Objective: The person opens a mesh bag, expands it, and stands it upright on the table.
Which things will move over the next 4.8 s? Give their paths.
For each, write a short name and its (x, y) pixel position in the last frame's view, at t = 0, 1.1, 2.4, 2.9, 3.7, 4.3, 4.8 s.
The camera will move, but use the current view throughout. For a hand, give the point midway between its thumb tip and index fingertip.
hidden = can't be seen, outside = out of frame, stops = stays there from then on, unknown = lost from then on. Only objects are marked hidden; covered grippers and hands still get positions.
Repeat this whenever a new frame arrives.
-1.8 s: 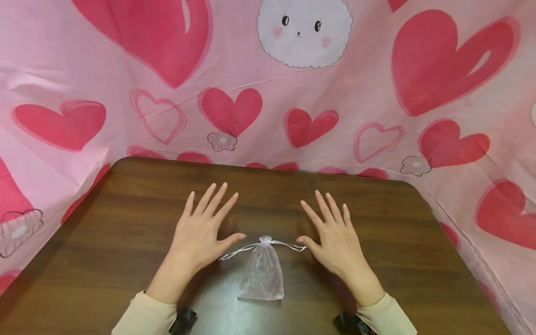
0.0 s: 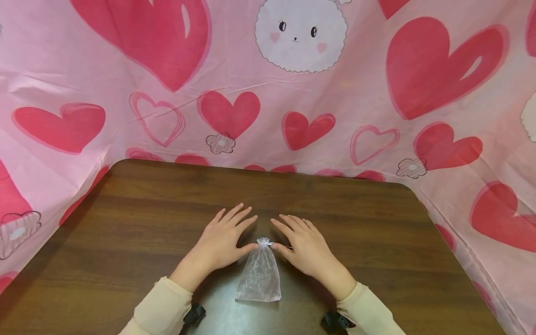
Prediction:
white mesh drawstring bag: (260, 274) (261, 279) (269, 258) (269, 254) (266, 256) (265, 255) (264, 251)
left hand: (257, 233) (258, 256) (265, 236) (266, 236) (264, 233) (262, 230) (259, 228)
right hand: (271, 235) (267, 253) (278, 233) (275, 234) (277, 233) (278, 231) (281, 230)

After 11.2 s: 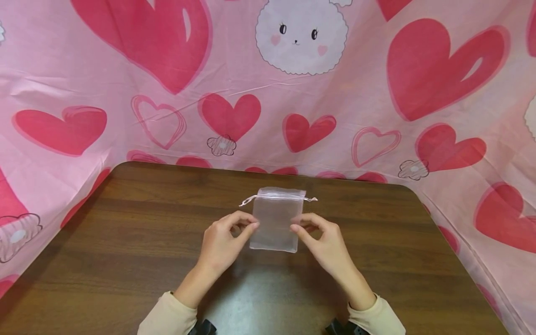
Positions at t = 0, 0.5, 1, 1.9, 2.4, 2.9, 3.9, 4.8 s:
white mesh drawstring bag: (276, 221) (273, 215) (286, 208) (276, 230) (277, 239) (275, 245) stops
left hand: (257, 226) (254, 222) (258, 223) (260, 230) (264, 237) (264, 238) (270, 241) (265, 249)
right hand: (292, 227) (286, 234) (297, 224) (298, 225) (298, 224) (288, 233) (284, 237) (287, 232)

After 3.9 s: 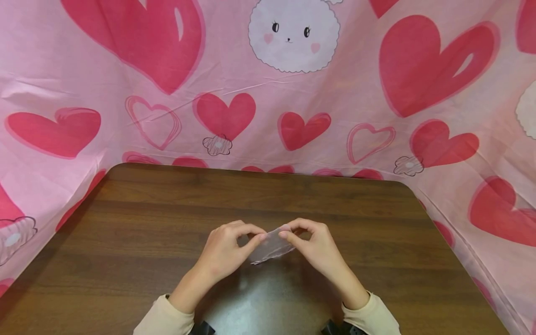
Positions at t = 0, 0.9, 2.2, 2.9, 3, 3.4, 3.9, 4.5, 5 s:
white mesh drawstring bag: (272, 245) (273, 244) (266, 234) (263, 236) (264, 236) (267, 236) (270, 238) stops
right hand: (280, 235) (282, 230) (269, 240) (274, 236) (274, 235) (275, 237) (277, 237) (273, 239) (272, 237)

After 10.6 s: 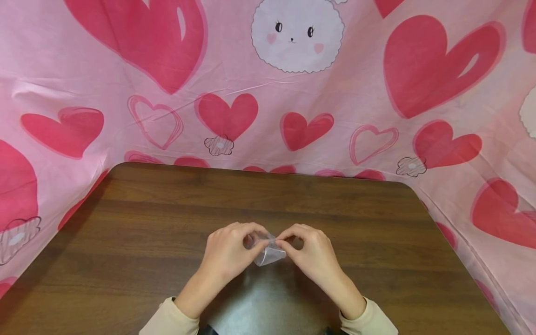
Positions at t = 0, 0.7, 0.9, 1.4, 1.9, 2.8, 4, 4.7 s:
left hand: (267, 242) (264, 244) (264, 245) (261, 241) (259, 234) (264, 233) (265, 233) (265, 239)
right hand: (277, 246) (277, 246) (279, 245) (277, 239) (271, 246) (283, 238) (282, 236) (275, 241)

